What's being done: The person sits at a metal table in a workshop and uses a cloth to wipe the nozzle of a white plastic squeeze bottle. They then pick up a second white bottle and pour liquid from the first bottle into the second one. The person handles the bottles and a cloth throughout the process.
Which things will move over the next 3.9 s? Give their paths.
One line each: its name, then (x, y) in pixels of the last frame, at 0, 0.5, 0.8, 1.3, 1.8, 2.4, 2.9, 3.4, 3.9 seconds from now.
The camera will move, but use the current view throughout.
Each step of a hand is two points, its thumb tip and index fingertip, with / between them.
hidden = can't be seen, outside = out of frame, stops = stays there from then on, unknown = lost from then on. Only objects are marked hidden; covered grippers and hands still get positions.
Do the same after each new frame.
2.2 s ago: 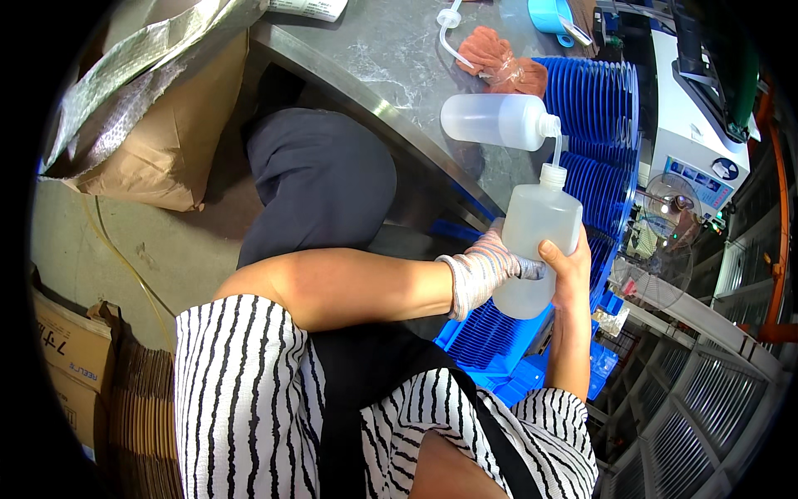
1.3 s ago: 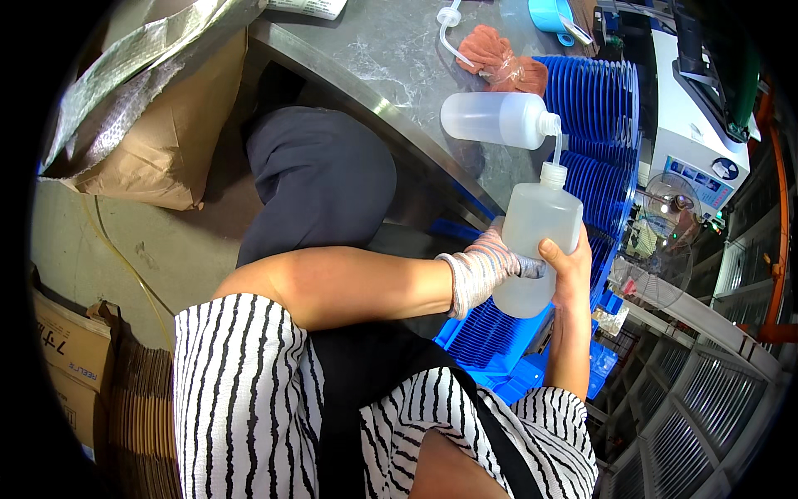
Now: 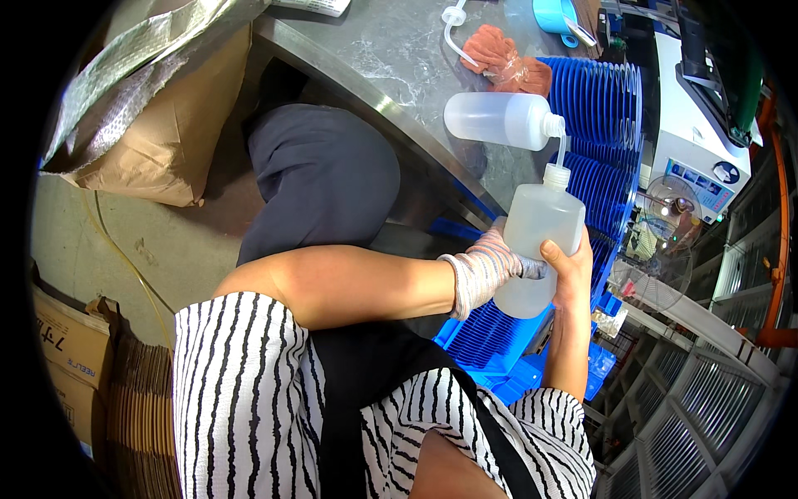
large translucent squeeze bottle with curved nozzle: (540, 243) (541, 243) (540, 244) (532, 244) (533, 247) (539, 255) (544, 262) stops
left hand: (548, 268)/(533, 229) (548, 266)/(531, 229) (550, 269)/(535, 230) (539, 269)/(532, 224) (542, 274)/(538, 226) (548, 282)/(542, 233) (551, 293)/(548, 239) (553, 293)/(546, 243) (554, 277)/(548, 241)
right hand: (545, 243)/(556, 210) (546, 242)/(556, 209) (545, 243)/(556, 210) (536, 242)/(550, 210) (547, 246)/(553, 210) (550, 256)/(557, 223) (555, 266)/(563, 232) stops

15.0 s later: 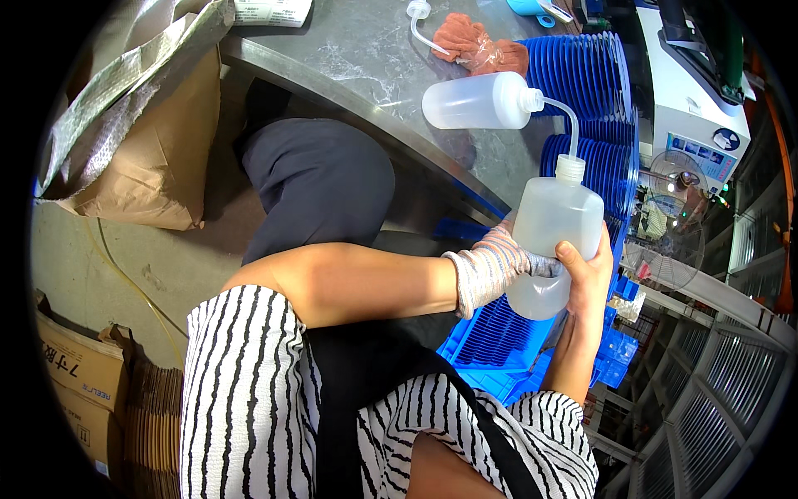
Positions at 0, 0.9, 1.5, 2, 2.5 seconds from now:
left hand: (563, 264)/(556, 218) (562, 270)/(553, 218) (563, 271)/(552, 214) (559, 270)/(550, 214) (543, 266)/(538, 222)

